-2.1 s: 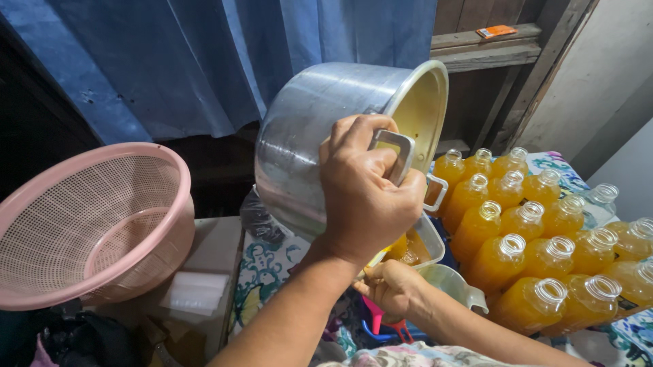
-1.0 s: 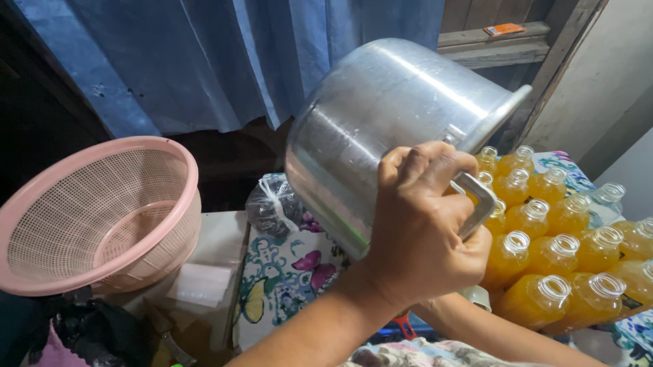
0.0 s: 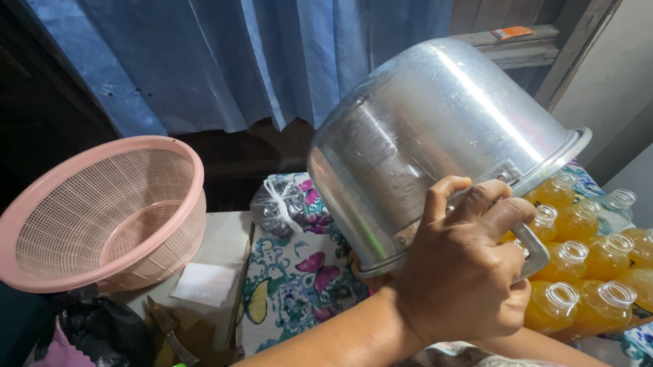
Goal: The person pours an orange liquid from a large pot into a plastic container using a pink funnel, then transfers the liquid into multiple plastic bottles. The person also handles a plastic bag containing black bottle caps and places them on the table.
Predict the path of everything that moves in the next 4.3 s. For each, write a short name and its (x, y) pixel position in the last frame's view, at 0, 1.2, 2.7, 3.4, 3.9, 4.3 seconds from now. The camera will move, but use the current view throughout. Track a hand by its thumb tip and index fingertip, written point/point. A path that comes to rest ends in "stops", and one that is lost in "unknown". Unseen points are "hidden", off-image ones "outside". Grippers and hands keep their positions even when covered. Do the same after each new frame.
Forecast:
large aluminium pot: (439, 153) (219, 124) (70, 211) (76, 212) (66, 211) (57, 217)
left hand: (516, 280)/(506, 262) (114, 126)/(58, 121) (49, 250)/(5, 262) (59, 249)/(22, 260) (70, 245)/(45, 245) (76, 274)/(34, 280)
right hand: (384, 241)/(374, 237) (316, 188)/(310, 188) (144, 192)/(152, 201) (139, 189)/(155, 207) (140, 204)/(156, 223) (127, 236)/(127, 246)

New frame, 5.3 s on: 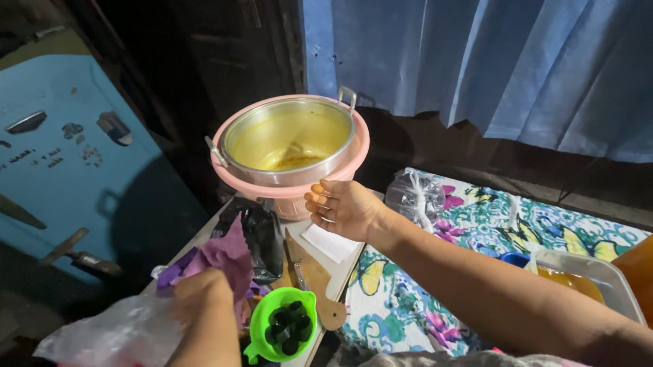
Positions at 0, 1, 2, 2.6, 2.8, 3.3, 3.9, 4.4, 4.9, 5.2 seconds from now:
purple cloth: (179, 270) (179, 270) (241, 142) (432, 188) (457, 202) (488, 218) (446, 215) (418, 243) (362, 261) (336, 264)
left hand: (200, 279)/(191, 293) (208, 307)/(201, 301) (190, 85)/(192, 65) (429, 161)/(420, 175) (438, 168)/(436, 186) (482, 213)/(489, 218) (450, 200)/(437, 218) (411, 219)/(398, 229) (367, 247)/(339, 232) (399, 244)/(387, 222)
right hand: (323, 182)/(315, 189) (234, 329)/(224, 326) (272, 216)/(256, 212) (426, 207)/(416, 205) (453, 211)/(444, 206) (503, 196)/(488, 201) (456, 204)/(440, 206) (424, 239)/(421, 237) (412, 267)/(409, 265) (418, 266)/(414, 266)

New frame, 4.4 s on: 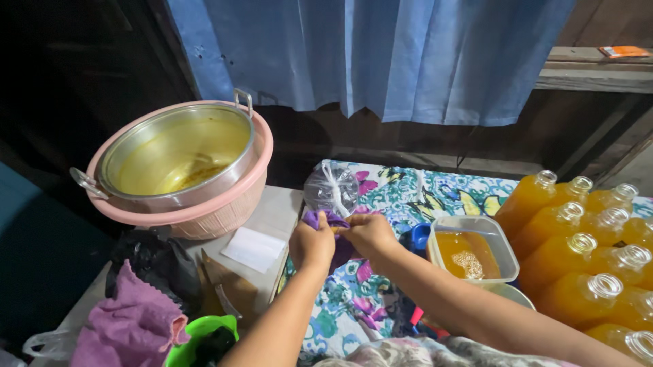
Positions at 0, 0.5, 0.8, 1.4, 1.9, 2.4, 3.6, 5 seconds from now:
purple cloth: (333, 234) (286, 264) (281, 285) stops
clear plastic bag of black bottle caps: (332, 189) (332, 189) (332, 189) (332, 189) (334, 184) (351, 224) (362, 263) (364, 256)
left hand: (323, 212)/(315, 224) (290, 249)/(260, 241) (321, 238)/(307, 218) (354, 222)/(343, 198) (350, 217)/(336, 208) (343, 203)/(342, 203) (348, 237)/(358, 230) (334, 224)/(334, 218)
right hand: (338, 229)/(337, 227) (333, 260)/(331, 258) (338, 257)/(335, 258) (376, 237)/(374, 240) (379, 234)/(377, 237) (375, 229)/(377, 226) (381, 245)/(380, 252) (394, 229)/(393, 230)

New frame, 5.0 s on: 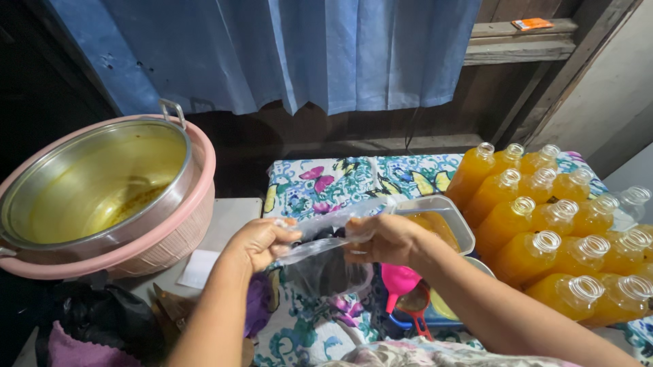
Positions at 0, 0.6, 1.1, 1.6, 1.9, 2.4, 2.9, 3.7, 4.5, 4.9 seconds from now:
clear plastic bag of black bottle caps: (326, 260) (312, 244) (310, 261) (320, 256) stops
pink funnel: (399, 280) (399, 280) (398, 284) (388, 269) (397, 249) (430, 233) (492, 218) (418, 226) (392, 196) (391, 183)
small red strainer: (414, 303) (414, 303) (414, 303) (413, 302) (409, 301) (386, 282) (441, 262) (404, 268) (393, 244) (397, 233)
translucent plastic measuring cup: (459, 288) (459, 288) (459, 288) (459, 288) (459, 288) (459, 288) (459, 288) (459, 288) (452, 276) (433, 232)
left hand: (294, 230)/(292, 223) (266, 222)/(274, 224) (291, 236)/(265, 234) (422, 336)/(420, 332) (424, 332)/(424, 335) (381, 293)/(380, 283) (433, 283)/(434, 275) (406, 241)/(417, 251) (387, 213)/(399, 215) (386, 201)/(401, 202)
right hand: (354, 225)/(353, 226) (370, 214)/(362, 215) (381, 259)/(381, 257) (392, 263)/(390, 250) (404, 241)/(403, 233) (442, 229)/(440, 224) (499, 219)/(497, 206) (504, 283)/(499, 262) (487, 249)/(481, 236) (476, 242)/(463, 249)

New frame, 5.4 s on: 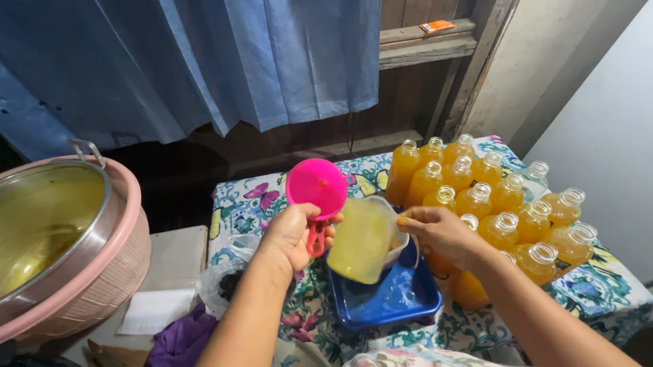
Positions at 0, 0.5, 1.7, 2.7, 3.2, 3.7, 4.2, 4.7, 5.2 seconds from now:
clear plastic bag of black bottle caps: (227, 277) (227, 277) (227, 277) (227, 277) (246, 277) (248, 281) (243, 252) (339, 217) (578, 167)
pink funnel: (316, 189) (346, 186) (385, 267) stops
small red strainer: (316, 234) (331, 230) (372, 277) stops
translucent plastic measuring cup: (362, 241) (375, 222) (402, 301) (375, 295) (378, 289) stops
left hand: (319, 208)/(336, 210) (340, 196)/(352, 226) (352, 250)/(356, 246) (342, 231)/(341, 236) (232, 254)/(225, 252) (241, 287)/(242, 269) (228, 256)/(227, 236) (287, 215)/(286, 187) (456, 174)/(457, 141)
right hand: (399, 222)/(396, 229) (387, 228)/(396, 201) (435, 286)/(429, 261) (408, 296)/(407, 278) (352, 232)/(354, 227) (288, 272)/(292, 262) (292, 242)/(309, 231) (394, 183)/(383, 166) (559, 145)/(549, 149)

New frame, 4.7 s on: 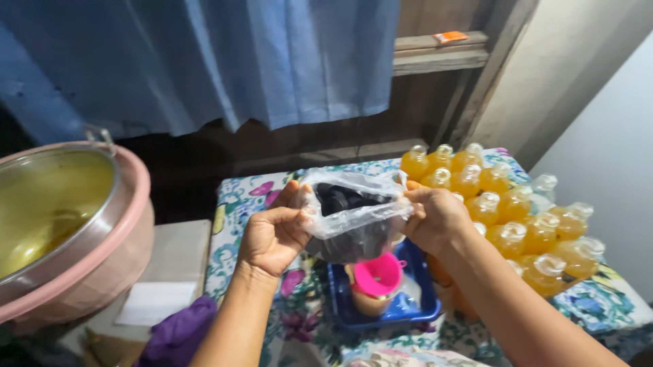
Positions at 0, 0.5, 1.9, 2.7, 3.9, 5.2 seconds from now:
clear plastic bag of black bottle caps: (353, 214) (516, 186) outside (651, 258) outside hidden
empty clear plastic bottle: (541, 194) (541, 194) (541, 194) (541, 194) (532, 193) (488, 213)
left hand: (295, 212)/(296, 184) (462, 179)/(464, 147) (652, 167)/(637, 136) (641, 262)/(614, 236) (618, 217)/(613, 216) (566, 223)/(559, 201)
right hand: (401, 186)/(390, 168) (561, 157)/(551, 160) outside (647, 237)/(636, 238) (565, 195)/(558, 170) (628, 208)/(626, 156)

